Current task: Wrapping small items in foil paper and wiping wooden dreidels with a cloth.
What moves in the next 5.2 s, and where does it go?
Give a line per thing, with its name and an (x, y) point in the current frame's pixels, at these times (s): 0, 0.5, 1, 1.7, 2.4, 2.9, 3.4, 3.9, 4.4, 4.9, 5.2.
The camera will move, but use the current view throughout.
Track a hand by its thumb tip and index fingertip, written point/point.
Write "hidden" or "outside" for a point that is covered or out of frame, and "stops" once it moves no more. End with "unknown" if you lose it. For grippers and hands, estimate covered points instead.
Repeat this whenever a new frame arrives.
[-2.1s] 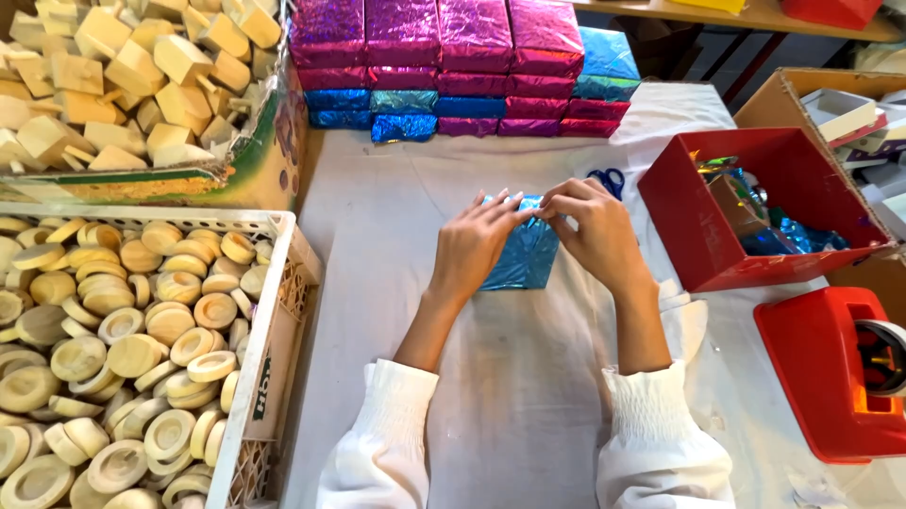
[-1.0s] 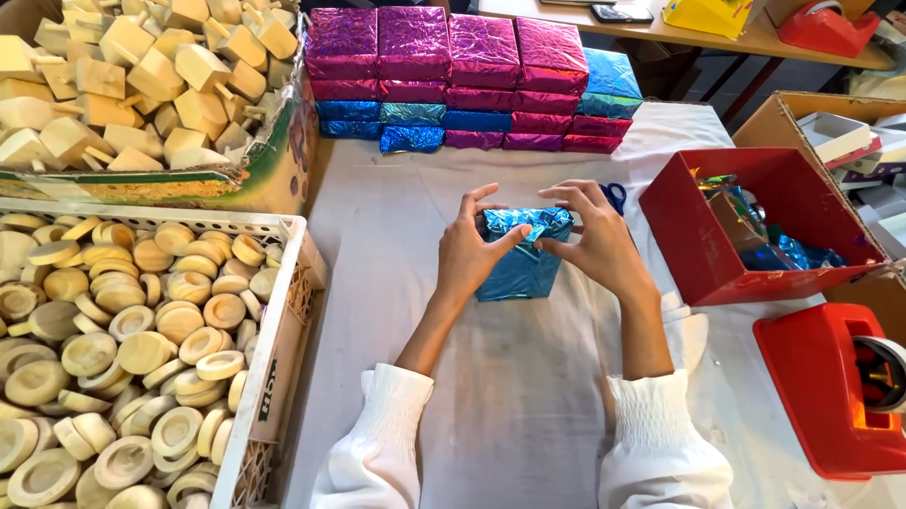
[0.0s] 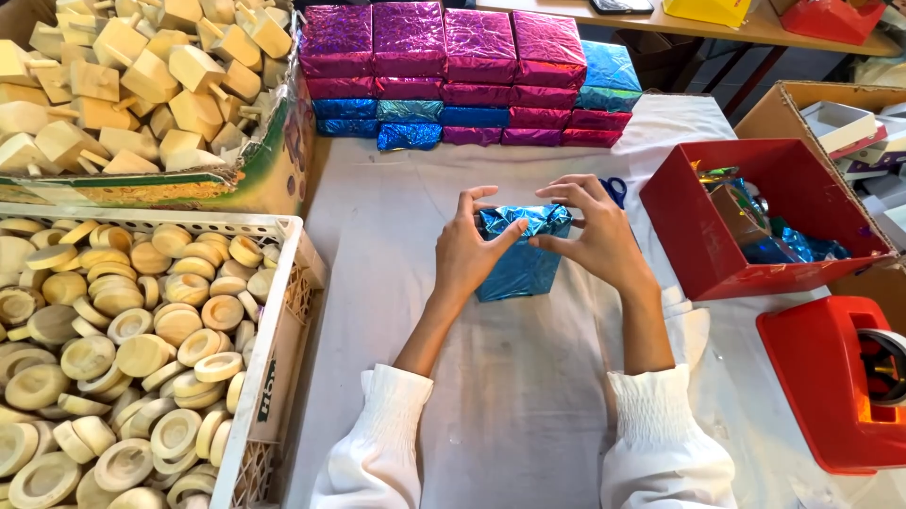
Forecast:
blue foil-wrapped box: (520, 252) (521, 252) (522, 251) (526, 248) (544, 259) stops
left hand: (527, 225)/(489, 189) (527, 227)/(490, 191) (525, 229)/(485, 196) (527, 234)/(489, 199) (546, 253)/(518, 207) stops
right hand: (532, 243)/(539, 194) (537, 234)/(538, 191) (547, 225)/(551, 183) (618, 169)/(651, 131) (810, 255)/(819, 255) outside outside outside outside outside outside

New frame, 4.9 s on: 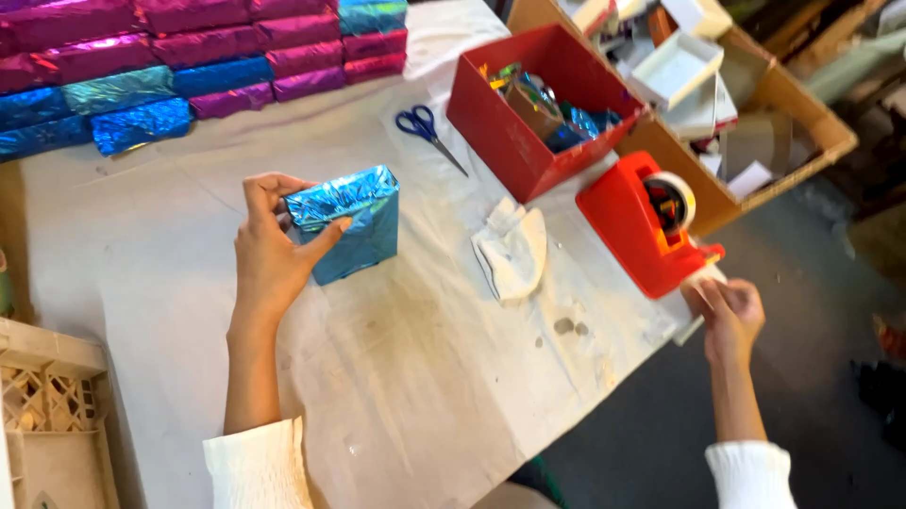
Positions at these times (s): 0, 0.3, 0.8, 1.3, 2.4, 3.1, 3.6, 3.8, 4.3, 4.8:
blue foil-wrapped box: (348, 223) (350, 224) (339, 229) (339, 229) (349, 228) (367, 225) (375, 156) (384, 153) (376, 163) (359, 173)
piece of clear tape: (704, 279) (718, 276) (396, 215) (402, 221) (367, 216) hidden hidden hidden hidden hidden
left hand: (346, 218)/(292, 184) (348, 216)/(293, 179) (346, 213)/(294, 178) (349, 213)/(297, 178) (353, 216)/(305, 179) (364, 221)/(314, 169) (375, 230)/(400, 194) (372, 208)/(331, 158) (362, 209)/(321, 182) (348, 213)/(311, 196)
right hand: (709, 286)/(728, 285) (710, 276)/(727, 284) (371, 213)/(389, 202) (376, 218)/(396, 212) (369, 217)/(399, 228) (436, 180)/(416, 220) (418, 185)/(403, 196) (420, 187)/(414, 189) (416, 196)/(408, 186) (410, 202)/(402, 198)

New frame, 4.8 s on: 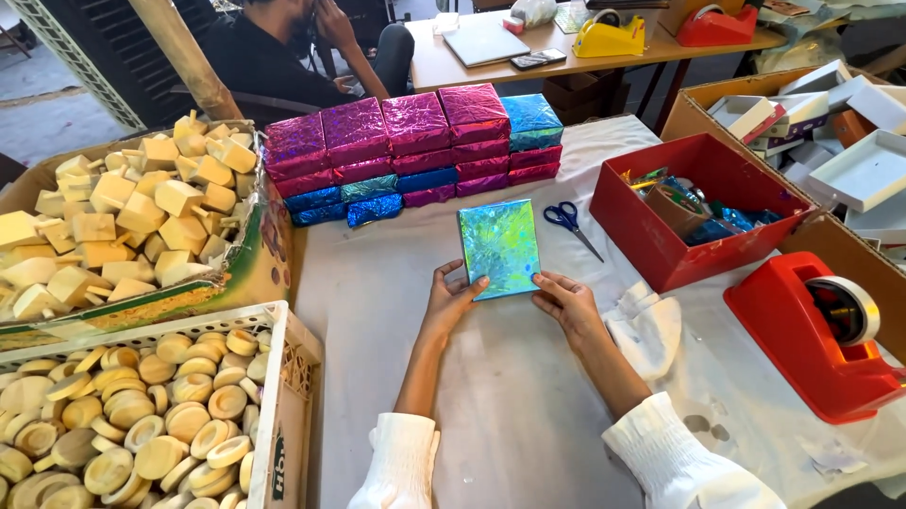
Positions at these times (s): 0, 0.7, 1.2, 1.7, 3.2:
blue foil-wrapped box: (500, 249) (522, 231) (572, 106) (548, 101) (519, 100)
left hand: (486, 281)/(460, 265) (468, 274)/(450, 261) (477, 283)/(464, 272) (477, 284)/(465, 274) (473, 283)/(470, 282)
right hand: (540, 277)/(533, 274) (560, 258)/(555, 263) (606, 128)/(596, 152) (572, 102)/(571, 125) (479, 179)/(476, 160)

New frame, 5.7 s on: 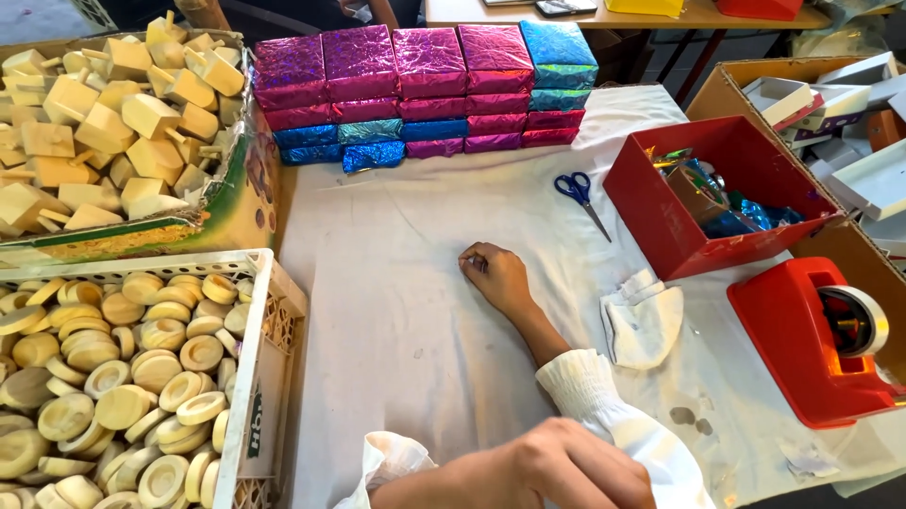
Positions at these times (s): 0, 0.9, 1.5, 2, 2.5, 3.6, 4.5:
white cloth: (641, 320) (554, 242) (466, 247) (467, 252) stops
left hand: outside (149, 414)/(291, 441) (418, 178)/(400, 159) (180, 121)/(138, 73) (167, 117)/(152, 94) (209, 91)/(212, 83) (218, 122)/(164, 64)
right hand: (464, 263)/(464, 260) (557, 268)/(558, 245) (462, 272)/(461, 251) (464, 273)/(464, 253) stops

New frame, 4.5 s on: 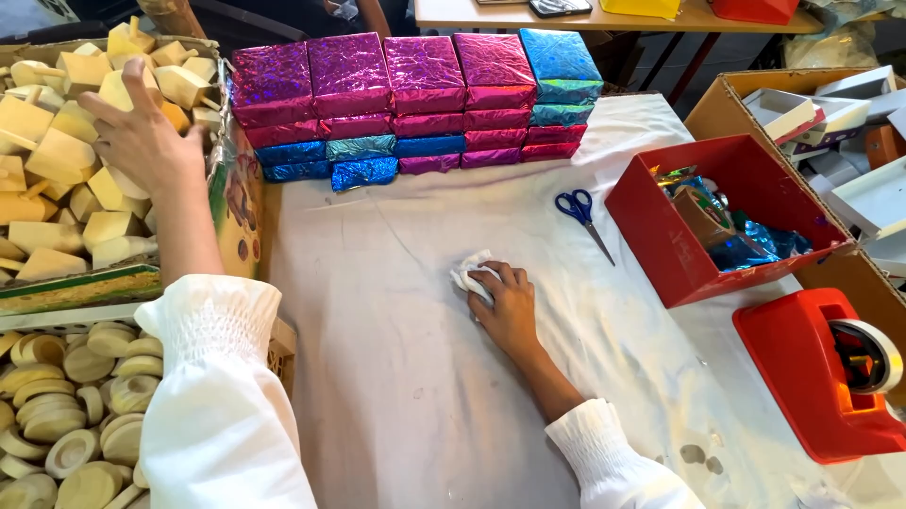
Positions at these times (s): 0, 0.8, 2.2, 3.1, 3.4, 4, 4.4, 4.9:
white cloth: (473, 271) (474, 271) (491, 271) (543, 255) (561, 259) (510, 293) (520, 285) (511, 287)
wooden dreidel: (125, 89) (121, 92) (393, 195) (509, 301) (512, 289) (504, 309) stops
wooden dreidel: hidden hidden (446, 190) (481, 272) (473, 273) stops
left hand: (193, 128)/(128, 65) (149, 101)/(85, 87) (433, 196)/(416, 199) (523, 316)/(503, 289) (514, 299)/(488, 286) (502, 312)/(500, 304) (494, 320)/(493, 309) (495, 317)/(488, 312)
right hand: (474, 297)/(470, 276) (474, 296)/(470, 274) (493, 273)/(496, 263) (550, 258)/(544, 250) (570, 263)/(581, 250) (513, 308)/(515, 284) (528, 304)/(534, 282) (525, 301)/(513, 284)

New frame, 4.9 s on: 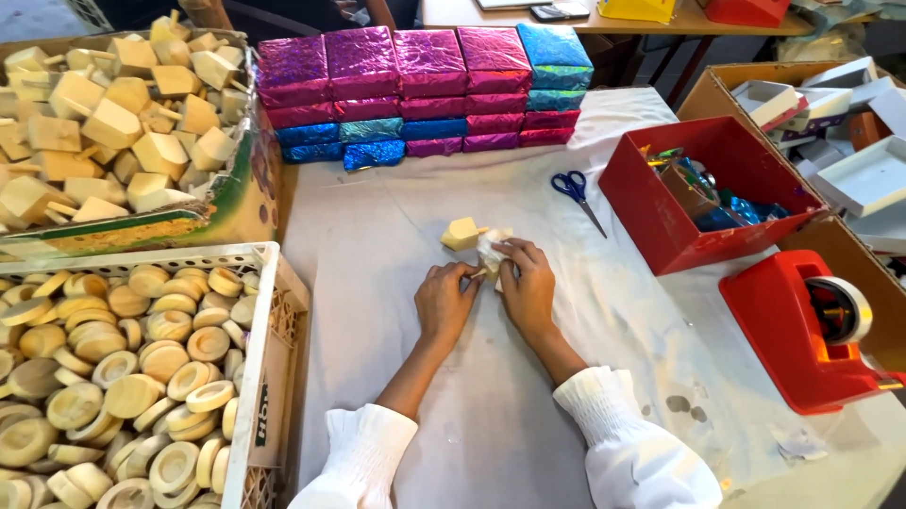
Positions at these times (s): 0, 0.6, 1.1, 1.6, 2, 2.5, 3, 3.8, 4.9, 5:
white cloth: (494, 249) (483, 257) (486, 256) (483, 259) (517, 259) (516, 256) (490, 259) (491, 265) (499, 259) (511, 254)
right hand: (506, 262)/(496, 246) (491, 271)/(486, 258) (493, 273)/(481, 255) (488, 274)/(479, 258) (518, 260)/(511, 243) (518, 259)/(514, 244) (501, 266)/(494, 251) (496, 270)/(489, 255) (506, 263)/(502, 248) (512, 260)/(509, 245)

